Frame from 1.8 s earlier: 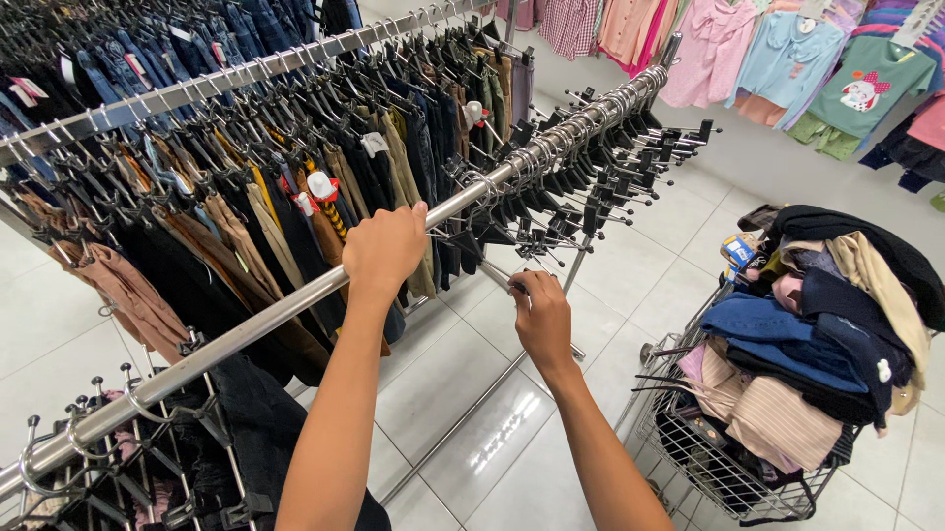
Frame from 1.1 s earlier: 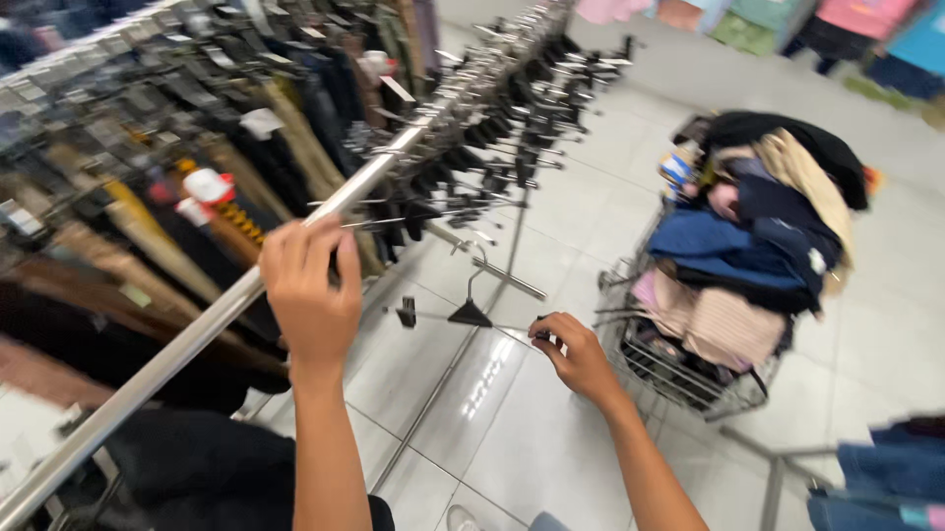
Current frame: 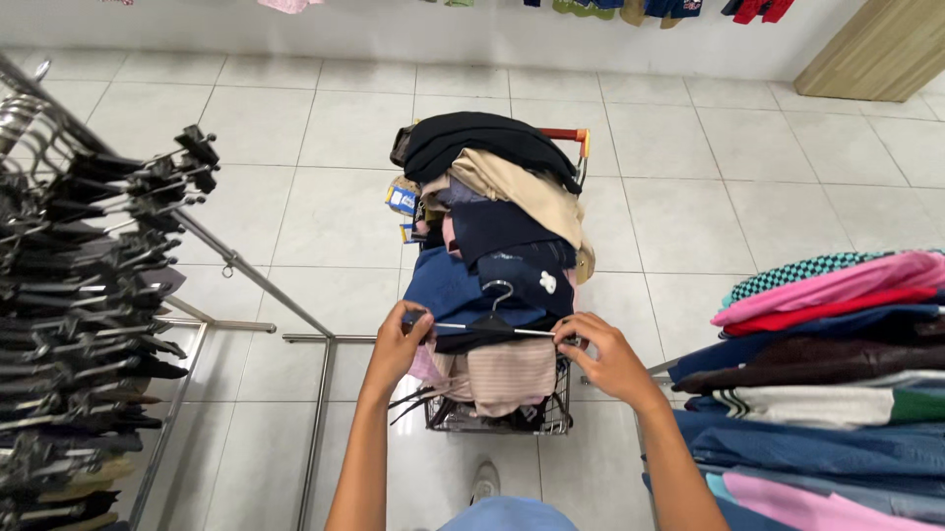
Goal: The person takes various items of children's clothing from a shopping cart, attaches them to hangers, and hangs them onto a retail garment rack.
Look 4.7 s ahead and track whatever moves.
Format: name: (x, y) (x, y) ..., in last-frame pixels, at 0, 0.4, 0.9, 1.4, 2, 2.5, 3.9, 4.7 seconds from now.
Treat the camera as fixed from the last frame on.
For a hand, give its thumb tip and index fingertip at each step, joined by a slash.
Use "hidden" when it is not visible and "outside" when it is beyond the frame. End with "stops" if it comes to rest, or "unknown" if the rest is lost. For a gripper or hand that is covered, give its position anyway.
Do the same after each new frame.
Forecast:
black clip hanger with metal hook: (492, 324) (499, 260) (493, 216) (504, 182) (499, 185) (499, 185) (499, 185) hidden
dark blue embroidered children's jeans: (514, 254) (514, 254) (514, 254) (514, 254) (514, 254) (518, 241) (485, 473) outside
left hand: (431, 316)/(429, 314) (453, 239)/(446, 240) (453, 188)/(444, 180) (454, 166)/(442, 156) (445, 183)/(434, 174) (461, 229)/(460, 222) (456, 465)/(470, 422) outside
right hand: (556, 346)/(551, 343) (546, 271)/(546, 273) (513, 218)/(509, 226) (522, 182)/(518, 182) (510, 195)/(516, 180) (508, 249)/(508, 226) (506, 472)/(479, 452) outside

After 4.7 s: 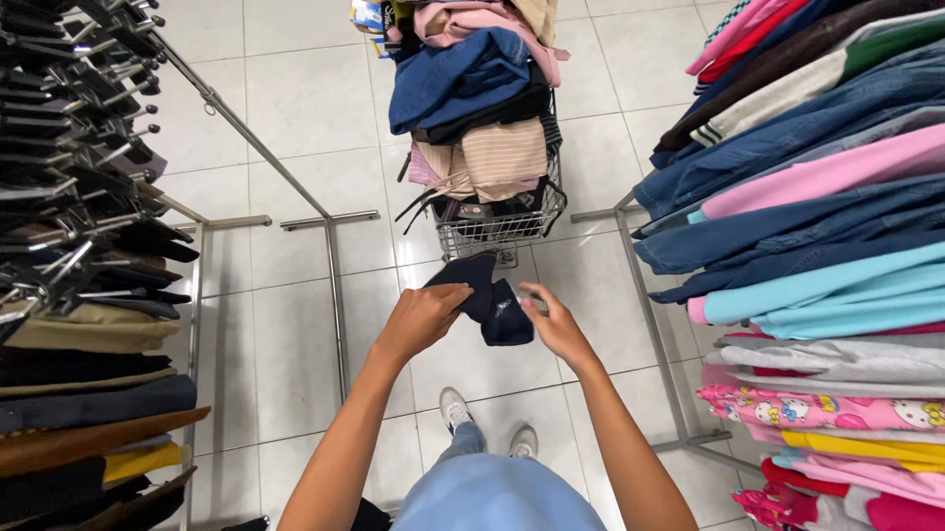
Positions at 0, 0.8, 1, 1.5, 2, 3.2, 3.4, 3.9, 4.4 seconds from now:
dark blue embroidered children's jeans: (484, 296) (523, 344) (532, 362) (528, 353) (504, 348) (498, 309) (494, 294) (477, 305) (482, 227)
left hand: (453, 310)/(468, 295) (507, 349)/(505, 336) (479, 292)/(475, 292) (503, 323)/(491, 296) (502, 328)/(507, 308) (484, 307)/(477, 276) (462, 298)/(462, 274) (440, 297)/(436, 275) (436, 195)/(428, 180)
right hand: (521, 300)/(516, 284) (544, 335)/(555, 299) (549, 352)/(554, 314) (543, 364)/(545, 318) (524, 314)/(508, 295) (516, 277)/(497, 290) (549, 276)/(548, 265) (531, 284)/(528, 264) (537, 187)/(544, 167)

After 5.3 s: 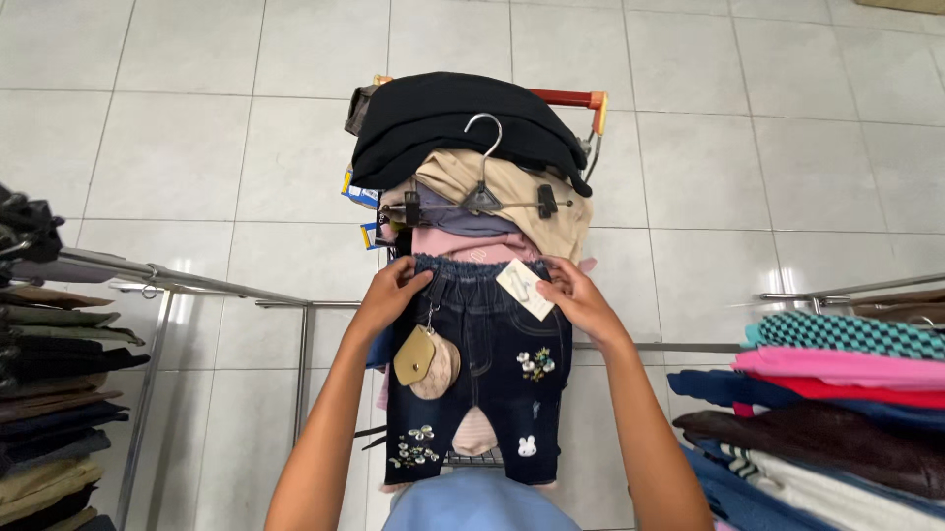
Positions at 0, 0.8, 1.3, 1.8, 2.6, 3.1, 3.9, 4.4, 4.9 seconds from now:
black clip hanger with metal hook: (480, 199) (488, 208) (516, 230) (506, 245) (499, 253) (503, 244) (495, 246) stops
dark blue embroidered children's jeans: (480, 354) (463, 343) (464, 351) (464, 356) (481, 341) (491, 347) (491, 347) (491, 347) (499, 344)
left hand: (431, 272)/(421, 269) (419, 279)/(417, 264) (420, 280)/(418, 265) (423, 281)/(417, 269) (448, 260)/(443, 234) (491, 255)/(494, 231) (495, 254)/(481, 228) (536, 241)/(530, 233) (533, 243)/(525, 236)
right hand: (538, 282)/(544, 256) (411, 217)/(409, 200) (423, 242)/(422, 224) (413, 250)/(415, 233) (561, 274)/(567, 240) (578, 264)/(578, 234) (536, 239)/(537, 235) (564, 241)/(568, 229) (536, 276)/(535, 271)

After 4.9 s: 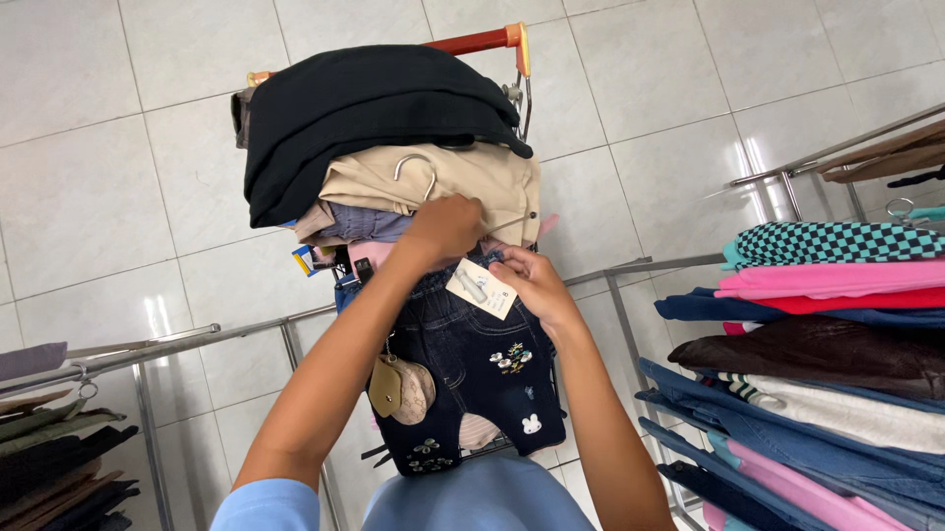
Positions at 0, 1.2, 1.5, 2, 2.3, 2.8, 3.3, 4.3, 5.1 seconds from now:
black clip hanger with metal hook: (437, 236) (439, 238) (440, 240) (444, 240) (445, 244) (434, 248) (435, 276) outside outside
dark blue embroidered children's jeans: (465, 358) (465, 360) (465, 360) (468, 360) (470, 361) (448, 373) (443, 408) outside outside
left hand: (478, 223)/(469, 217) (510, 186)/(471, 209) (510, 185)/(473, 211) (516, 193)/(481, 214) (513, 194)/(482, 206) (365, 287)/(345, 277) (360, 312)/(345, 293) outside outside
right hand: (488, 269)/(486, 262) (492, 269)/(491, 258) (488, 268)/(488, 259) (489, 253)/(495, 253) (493, 255)/(496, 246) (444, 246)/(450, 239) (446, 302)/(452, 281) outside outside

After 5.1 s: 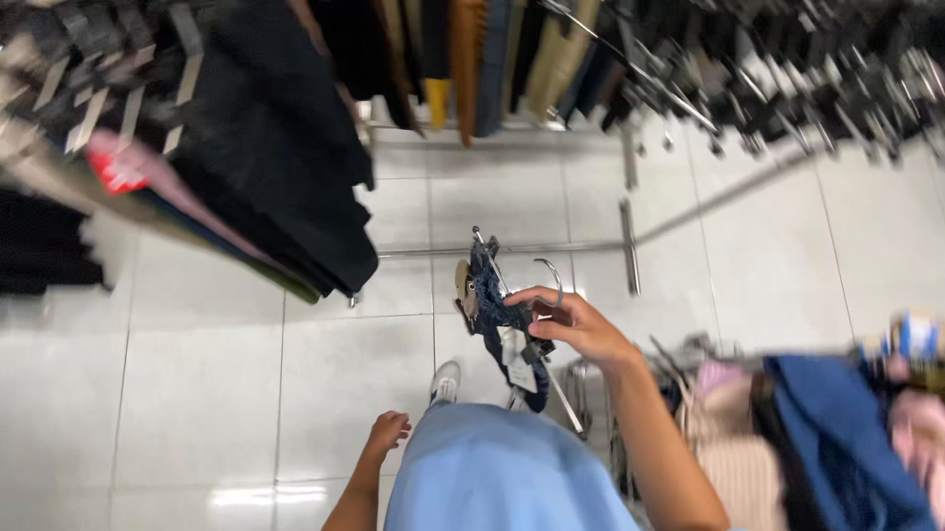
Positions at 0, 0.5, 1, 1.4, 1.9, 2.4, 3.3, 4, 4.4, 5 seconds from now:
black clip hanger with metal hook: (529, 322) (458, 283) (358, 208) (285, 121) (244, 44) (205, 36) (222, 57) stops
dark blue embroidered children's jeans: (499, 324) (468, 345) (353, 291) (301, 217) (283, 126) (254, 104) (238, 73) (260, 114) (291, 162) (310, 195)
left hand: (410, 415)/(413, 419) (453, 451)/(456, 456) (245, 307)/(246, 303) (63, 60)/(61, 39) outside outside (275, 187)/(253, 192) (353, 251)/(340, 276) (363, 269)/(357, 281) (364, 286)/(360, 283)
right hand: (524, 330)/(505, 308) (454, 281)/(432, 262) (352, 201)/(340, 164) (280, 109)/(271, 62) (232, 31)/outside (203, 30)/outside (335, 177)/(341, 169) (369, 239)/(361, 226) (381, 253)/(381, 248) (394, 263)/(391, 255)

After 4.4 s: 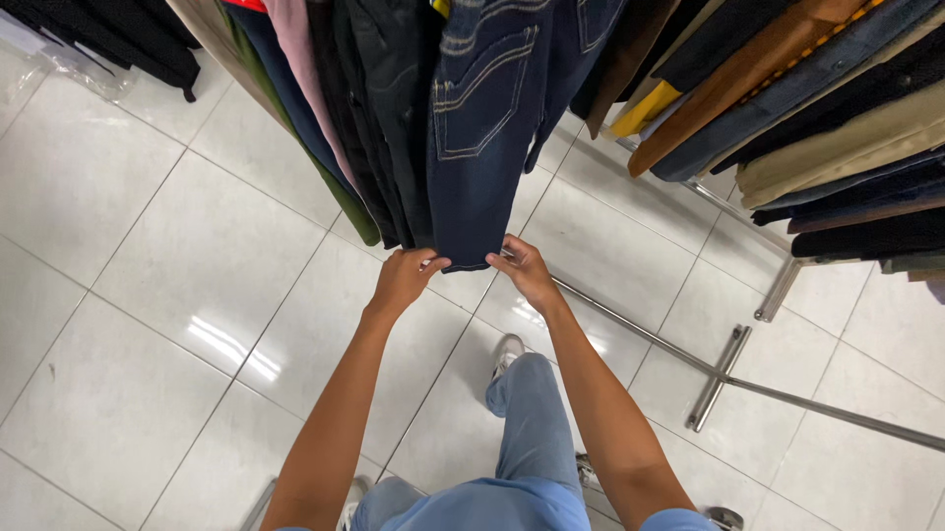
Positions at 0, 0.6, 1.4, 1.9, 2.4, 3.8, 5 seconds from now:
dark blue embroidered children's jeans: (495, 103) (473, 157) (542, 15) stops
left hand: (450, 260)/(434, 268) (437, 276)/(435, 269) (462, 438)/(458, 447) (582, 286)/(579, 289) outside unknown
right hand: (483, 256)/(486, 249) (484, 265)/(485, 254) (527, 425)/(521, 426) (643, 363)/(633, 365) outside outside outside

